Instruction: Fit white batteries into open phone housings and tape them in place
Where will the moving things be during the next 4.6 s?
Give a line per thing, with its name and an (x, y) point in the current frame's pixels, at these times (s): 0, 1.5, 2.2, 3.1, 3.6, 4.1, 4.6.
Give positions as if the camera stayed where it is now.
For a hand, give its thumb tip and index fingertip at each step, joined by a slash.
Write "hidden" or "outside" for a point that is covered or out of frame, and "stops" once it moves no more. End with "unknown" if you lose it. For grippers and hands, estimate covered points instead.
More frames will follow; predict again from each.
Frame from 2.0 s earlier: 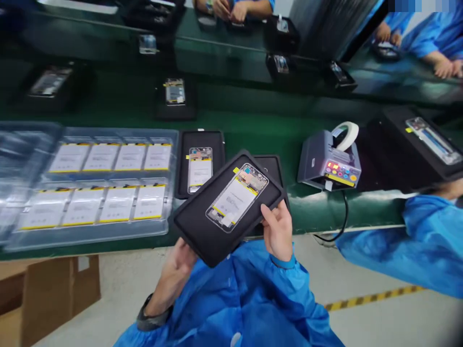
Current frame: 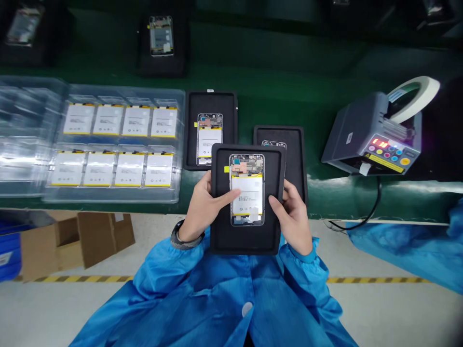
black tray holding an open phone with a white battery: (247, 199) (245, 196) (243, 198) (248, 198) (256, 197) (257, 201) (253, 218)
left hand: (243, 191)/(229, 173) (240, 188)/(228, 171) (238, 191)/(226, 171) (245, 199)/(228, 185) (247, 210)/(227, 197) (247, 213)/(229, 195) (247, 205)/(236, 187)
right hand: (272, 197)/(277, 178) (267, 192)/(276, 174) (266, 194)/(276, 174) (256, 197)/(247, 187) (263, 192)/(302, 164) (265, 194)/(312, 157) (280, 209)/(280, 194)

